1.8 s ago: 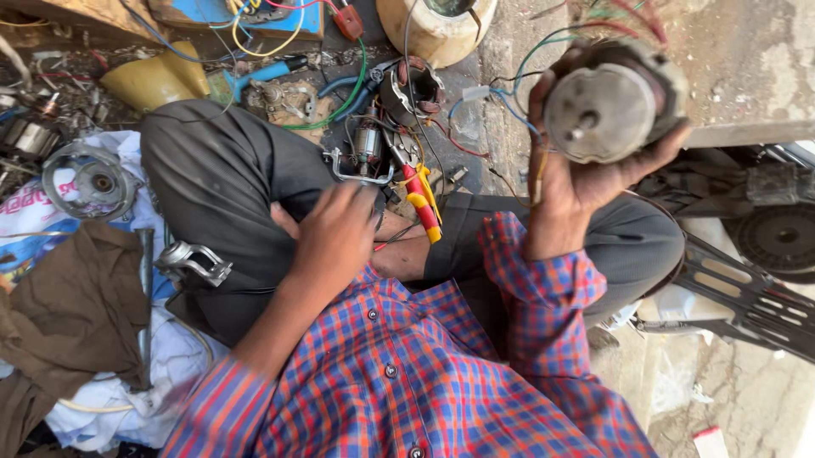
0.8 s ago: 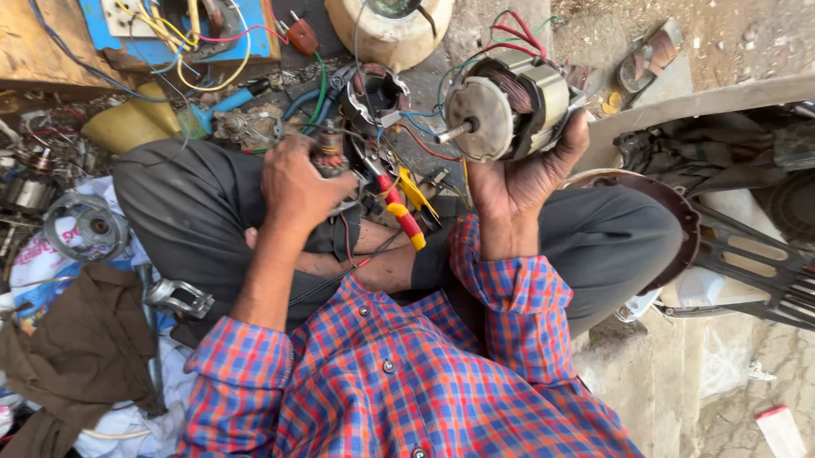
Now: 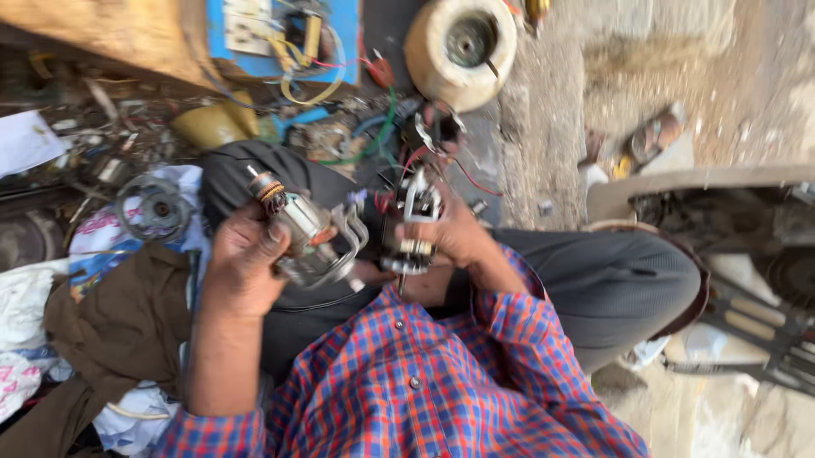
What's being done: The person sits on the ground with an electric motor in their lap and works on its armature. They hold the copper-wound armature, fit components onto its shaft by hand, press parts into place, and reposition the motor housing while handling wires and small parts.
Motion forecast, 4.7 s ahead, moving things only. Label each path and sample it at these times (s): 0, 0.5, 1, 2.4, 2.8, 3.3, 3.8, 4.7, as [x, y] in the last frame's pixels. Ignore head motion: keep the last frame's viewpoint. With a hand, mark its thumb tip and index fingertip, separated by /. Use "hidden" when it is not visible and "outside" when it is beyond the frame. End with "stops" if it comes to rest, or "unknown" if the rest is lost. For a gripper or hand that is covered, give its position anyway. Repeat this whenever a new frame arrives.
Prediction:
electric motor with coloured wires: [414, 223] [353, 251] [340, 248] hidden hidden hidden [351, 270] [351, 270]
grey steel armature: [298, 223] [249, 246] [271, 230] [331, 302] [316, 269] [319, 272] [315, 255] [220, 241]
grey metal motor end bracket: [339, 254] [306, 270] [330, 249] [355, 301] [344, 267] [359, 276] [341, 272] [406, 152]
left hand: [285, 235]/[301, 199] [262, 273]/[253, 211] [283, 249]/[283, 219] [324, 292]/[346, 255] [326, 259]/[322, 257] [317, 260]/[297, 246] [309, 222]/[295, 211] [255, 235]/[234, 213]
right hand: [404, 230]/[414, 182] [347, 299]/[345, 253] [320, 317]/[325, 246] [368, 306]/[361, 256] [339, 301]/[355, 266] [344, 263]/[359, 258] [338, 313]/[354, 272] [401, 163]/[422, 169]

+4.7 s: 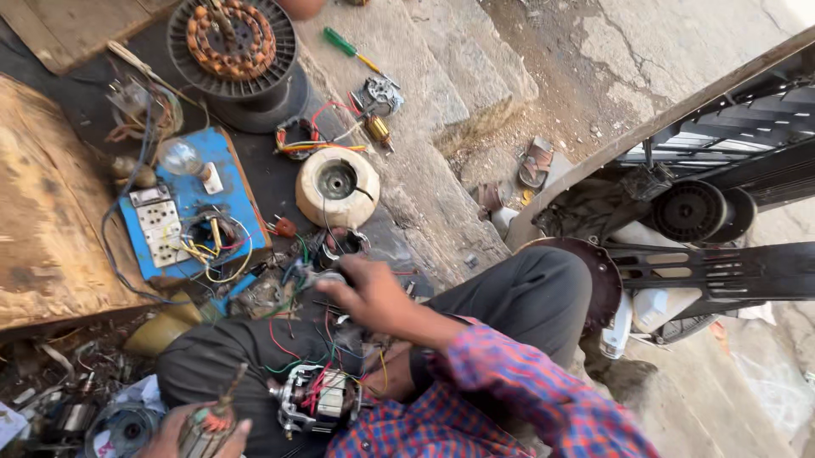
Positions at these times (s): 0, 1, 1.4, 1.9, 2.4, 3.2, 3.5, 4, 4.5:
grey steel armature: [206, 433] [328, 344] [335, 339] [334, 289] [327, 293] [299, 306] stops
grey metal motor end bracket: [326, 279] hidden hidden hidden hidden hidden hidden [333, 314] [333, 314]
left hand: [239, 412]/[214, 401] [311, 352]/[316, 326] [307, 357]/[307, 327] [250, 372]/[234, 354] [232, 346]/[228, 334] [220, 361]/[216, 348] [215, 370]/[212, 356] [218, 380]/[215, 363] [232, 362]/[226, 342]
right hand: [326, 288]/[348, 285] [329, 385]/[317, 361] [339, 374]/[334, 341] [321, 314]/[329, 301] [315, 317]/[326, 304] [308, 312]/[299, 288] [292, 307]/[293, 293] [392, 147]/[402, 140] [350, 119]/[366, 99]

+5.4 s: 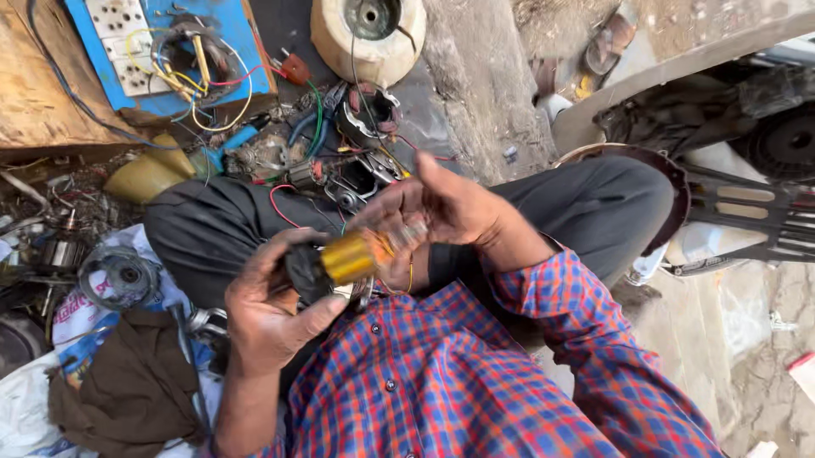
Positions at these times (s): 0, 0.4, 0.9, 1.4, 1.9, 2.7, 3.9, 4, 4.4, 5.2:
gold armature with black fan: [350, 257] [353, 241] [360, 243] [410, 180] [477, 117] [453, 116] [380, 197] [398, 189] [391, 239] [443, 201]
shiny U-shaped metal bracket: [209, 322] [209, 322] [209, 322] [209, 322] [209, 322] [208, 319] [106, 447] [103, 446] [98, 442] [87, 434]
brown cloth: [134, 382] [134, 382] [134, 382] [134, 382] [134, 382] [134, 382] outside outside outside [47, 431]
left hand: [345, 302]/[310, 228] [336, 288]/[328, 237] [358, 289]/[363, 244] [399, 281]/[364, 219] [182, 268]/[140, 251] [233, 318]/[199, 287] [159, 361]/[154, 345] [155, 360]/[150, 346] [170, 310]/[153, 305] [156, 287]/[133, 261]
right hand: [396, 218]/[360, 225] [390, 258]/[350, 222] [401, 247]/[357, 209] [431, 174]/[387, 175] [481, 138]/[452, 123] [461, 134]/[449, 129] [382, 219]/[382, 191] [401, 212]/[398, 185] [449, 178]/[370, 235] [444, 204]/[437, 199]

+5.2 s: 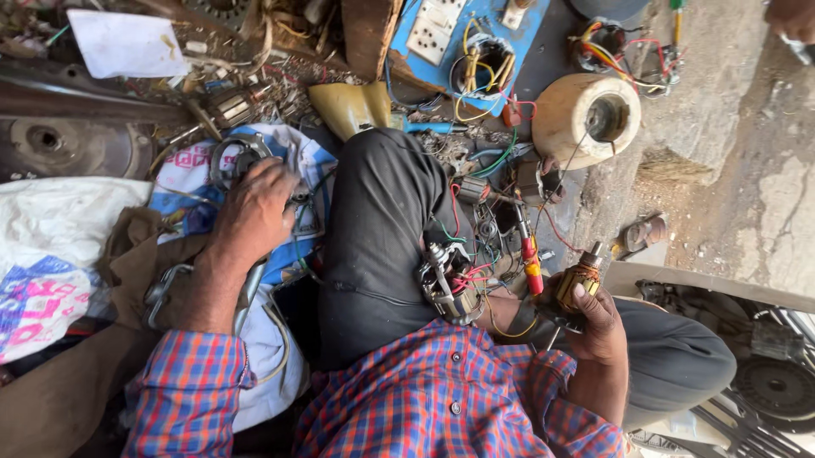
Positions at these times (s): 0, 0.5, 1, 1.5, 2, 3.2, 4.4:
gold armature with black fan: [577, 286] [574, 303] [556, 305] [475, 241] [411, 193] [404, 200] [409, 191]
small piece of sandpaper: hidden hidden hidden [397, 184] [376, 168] [384, 174] [348, 178]
left hand: [291, 200]/[294, 167] [417, 123]/[412, 120] [417, 95]/[411, 100] [403, 197]/[399, 174] [377, 176]/[378, 167] [396, 173]/[389, 169] [348, 184]/[351, 166]
right hand: [580, 290]/[558, 280] [573, 307]/[550, 296] [552, 309]/[533, 296] [454, 272]/[487, 258] [398, 220]/[400, 213] [388, 232]/[394, 219] [393, 216]/[416, 199]

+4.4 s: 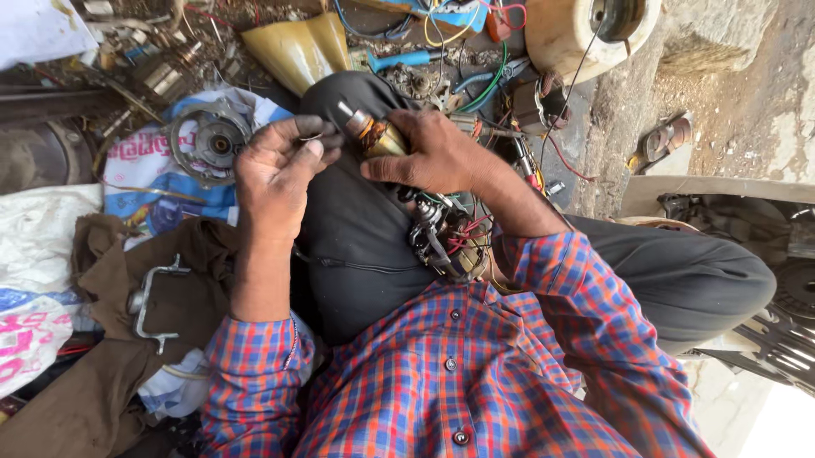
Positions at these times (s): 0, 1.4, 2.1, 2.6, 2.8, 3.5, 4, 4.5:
small piece of sandpaper: [312, 137] [342, 121] [330, 122] [348, 112] [331, 123] [341, 125] [349, 126] [358, 124]
left hand: [313, 144]/[312, 123] [352, 124]/[344, 119] [339, 121]/[335, 116] [356, 117]/[344, 115] [357, 121]/[347, 120] [360, 107]/[350, 105] [350, 118]/[333, 115] [365, 116]/[355, 114]
right hand: [368, 174]/[395, 149] [358, 183]/[375, 137] [365, 184]/[381, 147] [362, 177]/[380, 134] [368, 184]/[382, 153] [354, 175]/[363, 126] [373, 192]/[376, 176] [374, 179]/[376, 165]

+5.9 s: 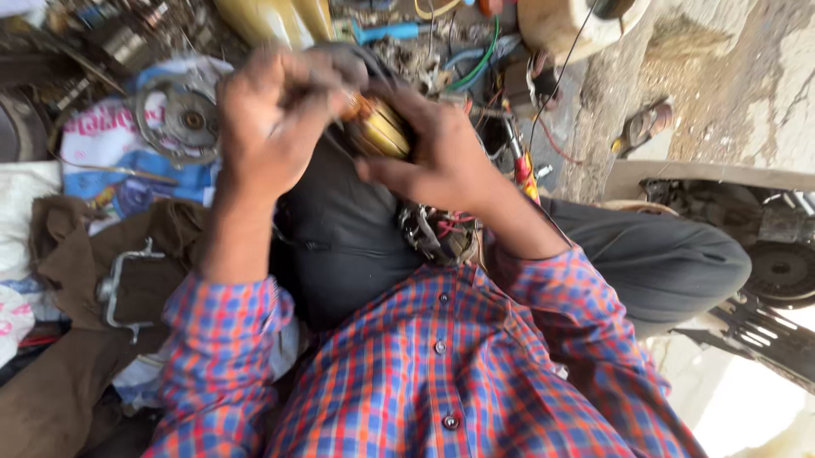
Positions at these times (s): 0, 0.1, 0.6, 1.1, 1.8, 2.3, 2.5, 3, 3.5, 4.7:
gold armature with black fan: [379, 131] [384, 144] [469, 164] [606, 217] [522, 171] [526, 200] [521, 177] [534, 214] [535, 209] [536, 203]
small piece of sandpaper: [339, 97] [346, 106] [452, 137] [591, 178] [488, 128] [524, 152] [532, 149] [552, 143] [532, 147] [524, 154]
left hand: [347, 94]/[332, 95] [355, 102]/[338, 99] [472, 109]/[455, 106] [576, 178]/[572, 165] [482, 145]/[477, 136] [529, 141]/[524, 129] [513, 129]/[511, 117] [550, 141]/[539, 128] [533, 158]/[525, 143] [513, 164]/[510, 155]
right hand: [363, 169]/[368, 84] [367, 200]/[345, 133] [441, 190]/[491, 97] [690, 213]/[552, 142] [534, 219]/[499, 137] [531, 224]/[468, 182] [514, 207]/[481, 142] [580, 209]/[481, 181] [548, 227]/[484, 201] [575, 217]/[491, 199]

